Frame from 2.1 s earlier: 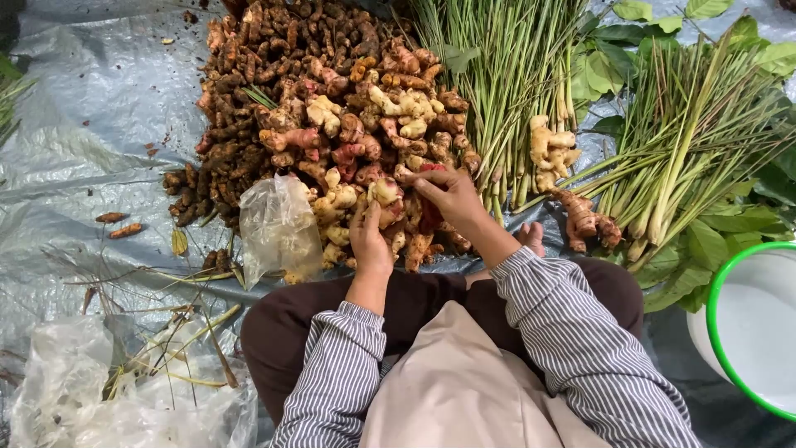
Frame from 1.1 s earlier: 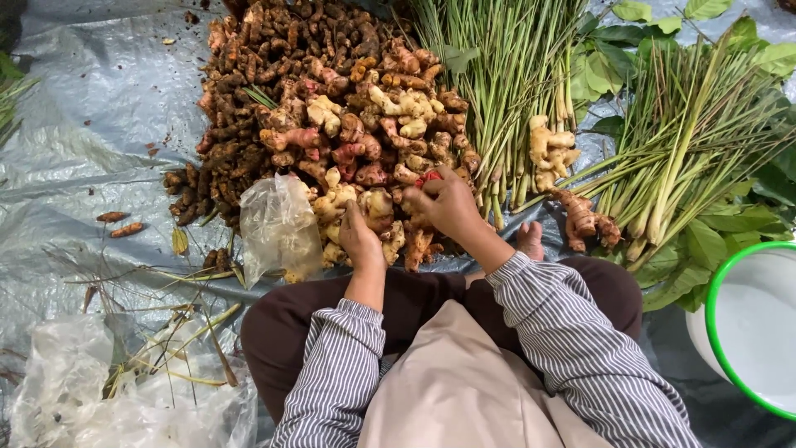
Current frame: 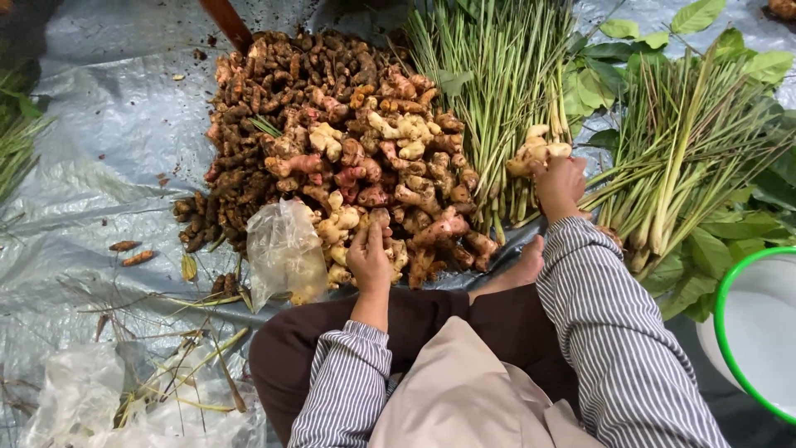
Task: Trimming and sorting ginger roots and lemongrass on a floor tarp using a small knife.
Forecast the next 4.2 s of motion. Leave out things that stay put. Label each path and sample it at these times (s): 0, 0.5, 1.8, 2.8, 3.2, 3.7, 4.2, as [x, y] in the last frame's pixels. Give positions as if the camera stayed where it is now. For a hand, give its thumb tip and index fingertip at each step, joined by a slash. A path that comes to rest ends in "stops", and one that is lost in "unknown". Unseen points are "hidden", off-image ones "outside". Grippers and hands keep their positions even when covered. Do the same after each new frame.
red cloth: hidden hidden [401, 241] [430, 250] [410, 256] [451, 218] [429, 235]
small pinkish-brown ginger root: [378, 221] [370, 228] [394, 247] [393, 249] [394, 246] [401, 251] [399, 251]
left hand: [372, 225]/[384, 222] [372, 228]/[363, 212] [401, 236]/[415, 226] [389, 239]/[403, 240] [375, 237]/[403, 252] [389, 237]/[397, 265] [391, 238]/[410, 254]
right hand: [533, 166]/[547, 166] [482, 216]/[490, 212] [401, 241]/[397, 227] [421, 215]/[418, 209] [404, 256]/[390, 229] [455, 203]/[458, 185] [435, 214]/[438, 198]

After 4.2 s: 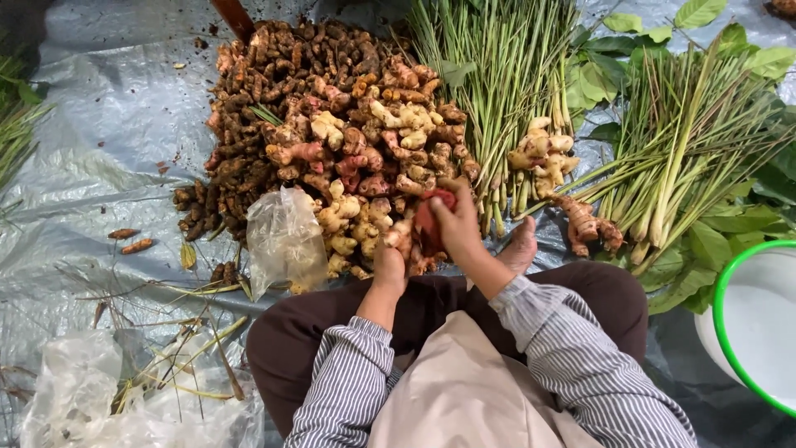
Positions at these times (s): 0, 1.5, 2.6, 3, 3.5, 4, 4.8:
red cloth: [430, 219] [422, 219] [433, 219] [407, 243] [416, 260] [414, 227] hidden
small pinkish-brown ginger root: [399, 235] [396, 221] [407, 237] [388, 229] [389, 220] [377, 207] [516, 178]
left hand: [392, 222]/[411, 238] [398, 221]/[403, 201] [377, 222]/[388, 197] [386, 213]/[399, 210] [382, 220]/[389, 207] [366, 218]/[358, 191] [408, 225]/[410, 212]
right hand: [436, 198]/[439, 183] [407, 211]/[419, 177] [423, 204]/[427, 185] [392, 241]/[392, 215] [396, 247]/[399, 234] [399, 244]/[400, 206] [501, 177]/[515, 183]

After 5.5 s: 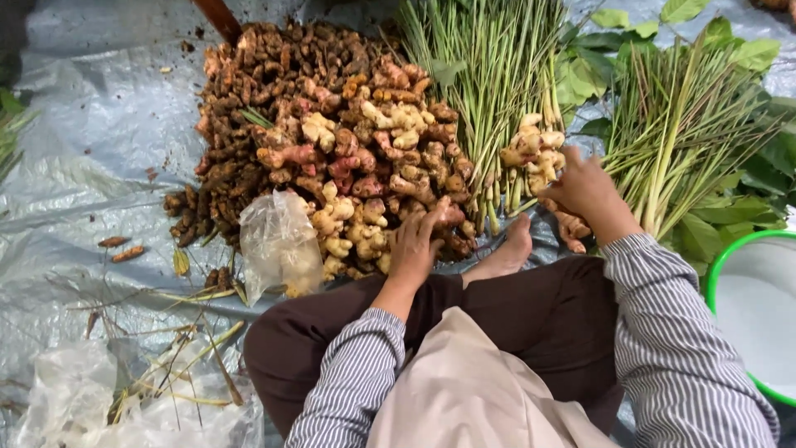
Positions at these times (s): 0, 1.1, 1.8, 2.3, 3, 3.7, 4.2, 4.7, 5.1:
red cloth: hidden hidden hidden hidden hidden [408, 240] [403, 250] [391, 243] [411, 239]
large pink ginger root: [438, 214] [387, 201] [382, 237] [384, 260] [401, 275] [379, 260] [380, 257] [373, 259] [396, 268]
left hand: [443, 239]/[440, 207] [406, 221]/[371, 199] [407, 258]/[390, 241] [408, 280]/[377, 257] [412, 283]/[405, 261] [371, 253]/[371, 227] [369, 236]/[385, 217] [353, 237]/[401, 231] [397, 240]/[410, 257]
right hand: [538, 191]/[563, 148] [393, 230]/[410, 211] [410, 257]/[416, 242] [412, 272]/[413, 269] [425, 220]/[430, 204] [417, 215]/[412, 204] [407, 223]/[397, 204] [388, 253]/[379, 205] [409, 214]/[408, 207]

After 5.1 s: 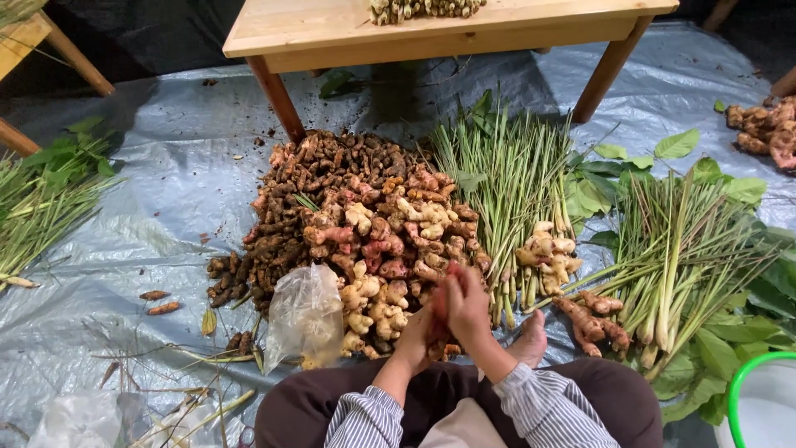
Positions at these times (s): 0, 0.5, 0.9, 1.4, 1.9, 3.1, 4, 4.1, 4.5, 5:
red cloth: [444, 299] [440, 291] [448, 291] [452, 290] [449, 285] [467, 283] [452, 293] [456, 296] [549, 257] hidden
large pink ginger root: [434, 316] [425, 311] [424, 303] [405, 290] [418, 281] [438, 281] [425, 286] [426, 286] [522, 245] [617, 308]
left hand: [430, 299]/[441, 316] [406, 288]/[428, 314] [400, 282]/[439, 285] [418, 292]/[411, 274] [390, 288]/[420, 272] [442, 302]/[432, 281] [423, 297]/[421, 283] [426, 302]/[422, 285] [415, 287]/[410, 267] [412, 292]/[407, 274]
right hand: [444, 275]/[443, 270] [428, 290]/[431, 266] [450, 267]/[443, 260] [462, 268]/[465, 255] [442, 276]/[448, 259] [475, 248]/[471, 247] [430, 280]/[441, 259] [432, 283]/[442, 255] [515, 237]/[538, 214] [615, 312]/[611, 305]

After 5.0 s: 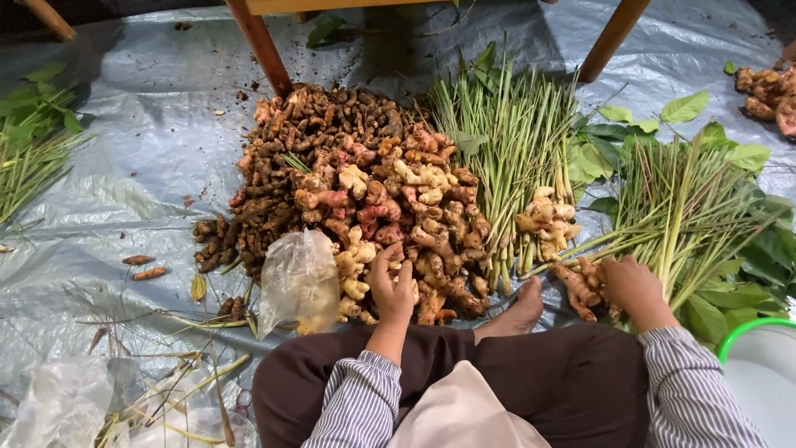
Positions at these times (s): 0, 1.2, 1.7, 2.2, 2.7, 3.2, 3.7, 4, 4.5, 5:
red cloth: hidden [468, 245] [437, 273] [429, 272] [454, 270] [429, 273] [444, 272] [444, 272] [435, 273] [431, 286]
knobby tan ginger root: hidden [421, 270] [403, 271] [414, 274] [430, 275] [409, 264] [417, 270] [424, 278] [414, 263] [406, 254]
left hand: [407, 264]/[401, 245] [415, 263]/[424, 256] [388, 254]/[403, 261] [412, 261]/[433, 269] [446, 278]/[442, 247] [399, 257]/[421, 253] [413, 258]/[417, 242] [412, 265]/[423, 261] [392, 244]/[430, 252] [392, 247]/[397, 231]
right hand: [611, 283]/[607, 276] [455, 250]/[455, 237] [415, 278]/[428, 247] [420, 268]/[428, 236] [438, 241]/[444, 246] [421, 260]/[422, 244] [422, 264]/[422, 234] [429, 258]/[433, 244] [423, 257]/[420, 238] [428, 250]/[424, 244]

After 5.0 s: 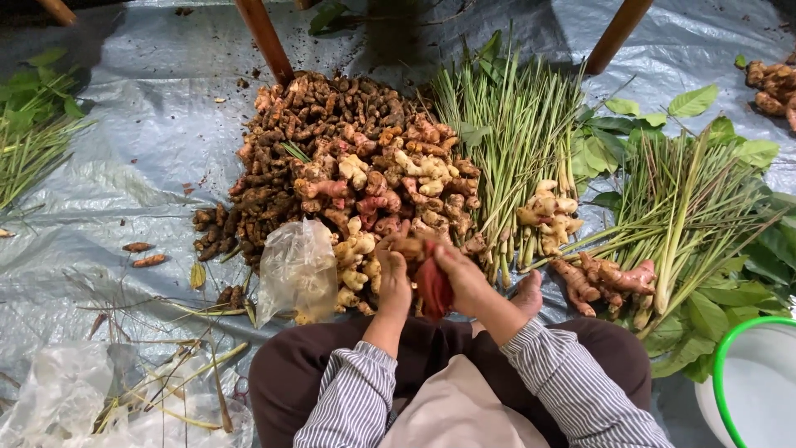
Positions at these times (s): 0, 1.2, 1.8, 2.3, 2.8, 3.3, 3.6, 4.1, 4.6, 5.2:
red cloth: [433, 281] [445, 248] [451, 257] [435, 272] [453, 270] [454, 279] [460, 275] [439, 277] [446, 266] [437, 279]
knobby tan ginger root: [408, 249] [419, 260] [411, 259] [417, 258] [422, 256] [426, 258] [426, 258] [418, 255] stops
left hand: [394, 242]/[399, 226] [434, 267]/[420, 251] [386, 248]/[395, 241] [414, 254]/[423, 267] [405, 250]/[407, 247] [428, 266]/[421, 256] [428, 267]/[422, 259] [413, 260]/[407, 253] [401, 249]/[409, 264] [412, 254]/[421, 267]
right hand: [430, 245]/[427, 239] [434, 242]/[437, 230] [458, 224]/[445, 214] [439, 239]/[432, 239] [446, 232]/[433, 220] [446, 241]/[441, 245] [448, 239]/[447, 244] [428, 252]/[433, 245] [447, 230]/[445, 239] [422, 260]/[421, 235]

